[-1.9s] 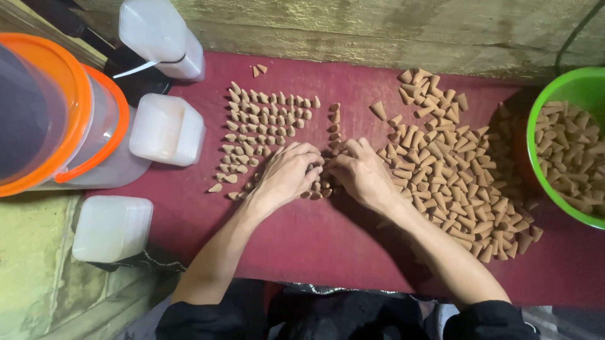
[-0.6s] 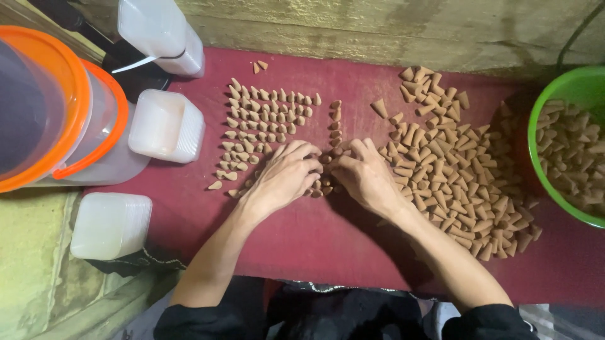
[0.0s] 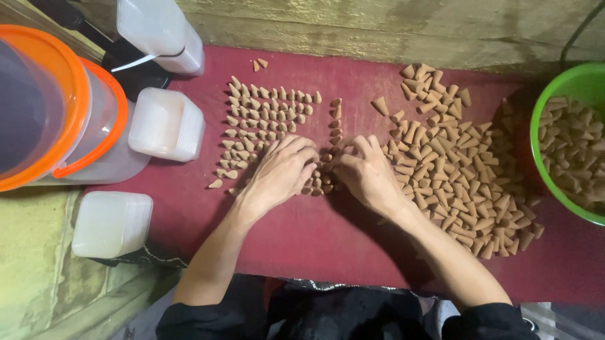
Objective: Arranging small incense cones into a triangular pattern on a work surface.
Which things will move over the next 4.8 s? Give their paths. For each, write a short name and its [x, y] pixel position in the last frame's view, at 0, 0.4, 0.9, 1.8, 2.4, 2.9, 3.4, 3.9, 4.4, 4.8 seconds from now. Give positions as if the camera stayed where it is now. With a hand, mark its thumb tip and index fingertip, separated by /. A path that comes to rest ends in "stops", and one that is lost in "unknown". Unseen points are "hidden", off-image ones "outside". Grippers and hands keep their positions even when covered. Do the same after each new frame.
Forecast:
brown incense cone: hidden hidden hidden hidden hidden hidden hidden [402, 110] [325, 142] [313, 149]
brown incense cone: hidden hidden hidden hidden hidden hidden hidden [406, 119] [330, 145] [322, 150]
left hand: [313, 167]/[314, 164] [310, 166]/[310, 155] [308, 165]/[309, 158] [312, 168]/[311, 158] [321, 166]/[321, 151] [384, 130]/[390, 116] [394, 102]/[395, 89] [404, 114]/[407, 105] [324, 145]/[329, 138] [315, 158]/[318, 154]
right hand: [338, 174]/[337, 168] [336, 171]/[336, 168] [337, 168]/[339, 167] [332, 157]/[337, 156] [354, 153]/[360, 151] [411, 113]/[417, 103] [416, 97]/[419, 94] [404, 124]/[404, 109] [328, 154]/[330, 143] [322, 160]/[322, 150]

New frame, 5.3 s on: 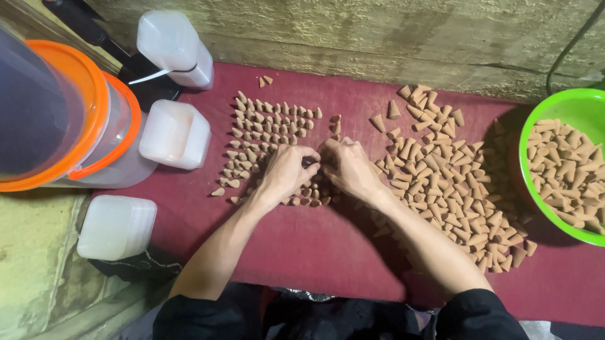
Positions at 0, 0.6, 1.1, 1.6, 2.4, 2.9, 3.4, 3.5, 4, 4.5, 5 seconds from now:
brown incense cone: hidden hidden hidden hidden [395, 123] [309, 155] [301, 160] [301, 161] [303, 163] [302, 163] hidden
brown incense cone: hidden hidden hidden [424, 96] [402, 123] [316, 153] [309, 160] [309, 160] [311, 162] [311, 162] hidden
left hand: [320, 172]/[324, 168] [320, 172]/[325, 162] [377, 141]/[380, 132] [419, 96]/[425, 97] [392, 132]/[402, 121] [308, 159]/[311, 154] [306, 165]/[304, 165] [306, 164]/[304, 164] [312, 166]/[304, 160] [305, 167]/[305, 165] [300, 166]/[305, 162]
right hand: [324, 169]/[323, 159] [345, 160]/[345, 152] [429, 114]/[437, 109] [424, 96]/[430, 94] [396, 126]/[401, 116] [319, 160]/[320, 155] [315, 171]/[311, 165] [315, 171]/[310, 165] [318, 172]/[313, 166] [316, 172]/[312, 167] [330, 167]/[327, 161]

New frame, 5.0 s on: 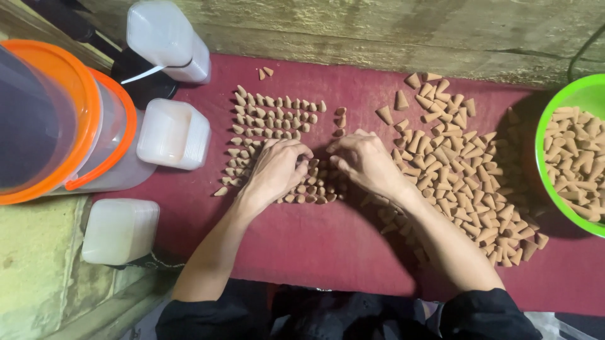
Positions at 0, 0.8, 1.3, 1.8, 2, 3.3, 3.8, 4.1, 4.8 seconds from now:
pile of brown incense cones: [452, 178] [452, 178] [451, 187] [454, 185] [445, 186] [442, 192] [441, 194] [441, 198] [456, 178]
left hand: [306, 164]/[311, 159] [412, 128]/[417, 116] [428, 132]/[433, 117] [445, 129]/[445, 111] [457, 135]/[456, 102] [484, 165]/[482, 148] [485, 196]/[484, 174] [480, 196]/[489, 179] [462, 237]/[488, 215]
right hand: [337, 164]/[334, 158] [445, 127]/[452, 116] [455, 133]/[464, 117] [487, 122]/[497, 109] [483, 111]/[498, 99] [519, 212]/[543, 207] [522, 213]/[533, 207] [523, 217]/[534, 210] [489, 245]/[491, 235]

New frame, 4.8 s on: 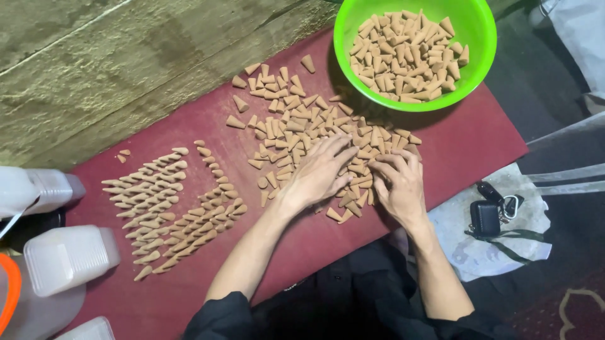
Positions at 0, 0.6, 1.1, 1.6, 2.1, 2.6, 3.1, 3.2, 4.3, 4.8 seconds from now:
brown incense cone: hidden hidden [322, 208] [190, 214] [176, 215] [182, 214] hidden hidden hidden hidden
brown incense cone: hidden hidden [333, 199] [198, 205] [184, 201] [191, 203] [190, 199] hidden hidden hidden
left hand: [349, 182]/[356, 151] [349, 189]/[351, 170] [323, 214]/[325, 201] [191, 224]/[188, 208] [173, 223]/[175, 206] [183, 222]/[180, 208] [174, 224]/[172, 209] [170, 221]/[168, 204] [287, 156]/[285, 151] [246, 169]/[244, 160]
right hand: [375, 174]/[371, 165] [374, 175]/[374, 166] [333, 205]/[331, 193] [200, 210]/[196, 204] [189, 203]/[183, 199] [199, 206]/[192, 203] [201, 202]/[190, 198] [207, 198]/[198, 193] [301, 150]/[293, 146] [255, 166]/[248, 156]

